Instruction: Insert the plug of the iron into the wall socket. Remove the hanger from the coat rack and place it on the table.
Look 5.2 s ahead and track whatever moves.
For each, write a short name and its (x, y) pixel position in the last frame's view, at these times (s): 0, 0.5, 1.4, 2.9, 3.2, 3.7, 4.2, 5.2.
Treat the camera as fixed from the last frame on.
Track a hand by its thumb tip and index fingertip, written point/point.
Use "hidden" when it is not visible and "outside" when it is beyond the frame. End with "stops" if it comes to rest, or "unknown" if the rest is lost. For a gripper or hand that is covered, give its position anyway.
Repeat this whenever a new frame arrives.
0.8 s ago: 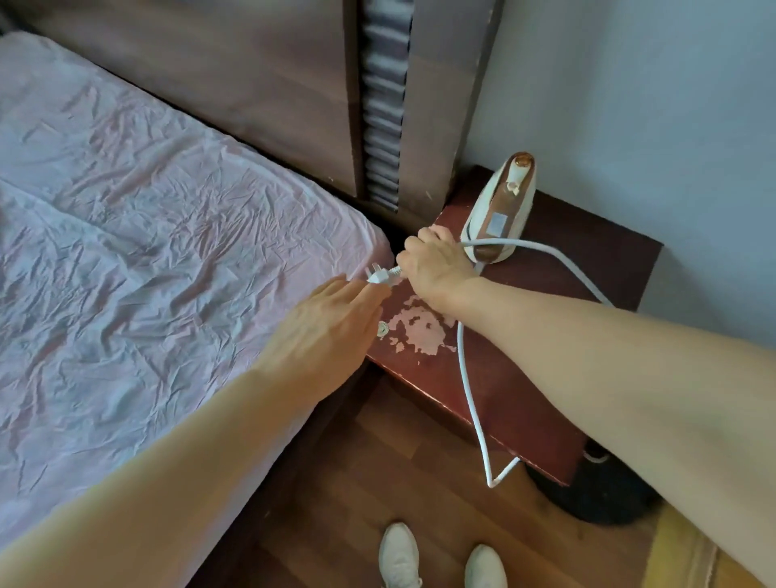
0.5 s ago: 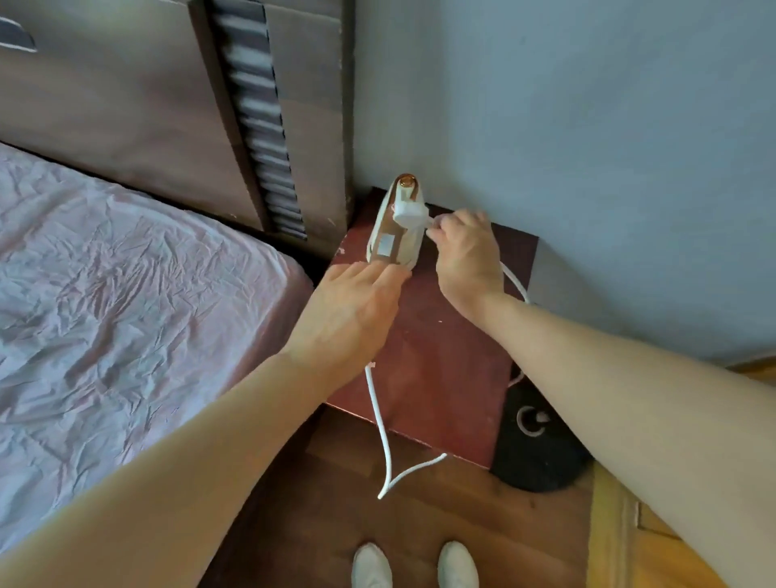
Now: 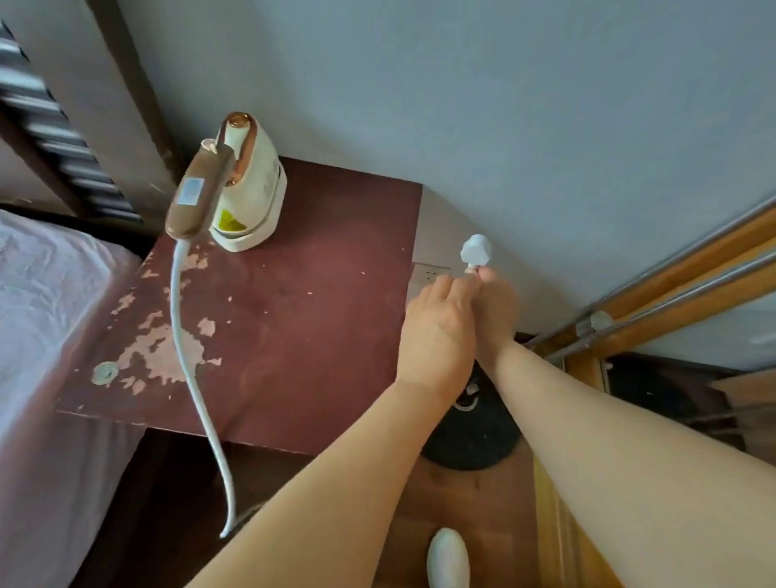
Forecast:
white iron plug with cord: (477, 251) (454, 315) (429, 288) hidden (427, 277) stops
left hand: (460, 307)/(475, 276) (452, 322)/(450, 311) (425, 293)/(426, 295) (431, 284)/(433, 287) (453, 303)/(462, 302) (388, 190)/(394, 192) unknown
right hand: (476, 276)/(461, 283) (444, 326)/(437, 331) (430, 288)/(413, 299) (435, 277)/(425, 289) (461, 285)/(454, 299) (439, 183)/(416, 230) unknown

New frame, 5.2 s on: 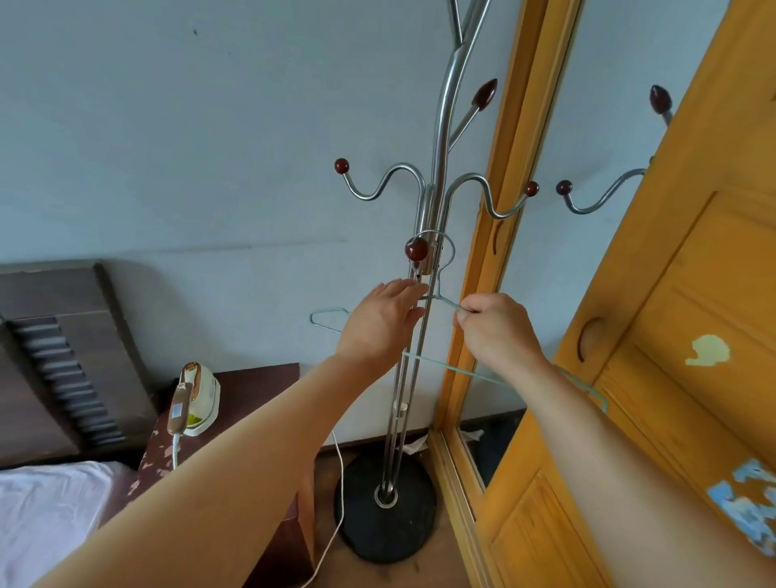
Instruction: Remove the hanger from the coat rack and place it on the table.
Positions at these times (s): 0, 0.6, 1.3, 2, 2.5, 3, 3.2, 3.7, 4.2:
pale green wire hanger: (443, 333) (146, 442) hidden hidden hidden hidden hidden hidden hidden
left hand: (419, 304)/(422, 282) (44, 463)/(59, 442) unknown
right hand: (464, 305)/(454, 321) (58, 435)/(110, 455) unknown

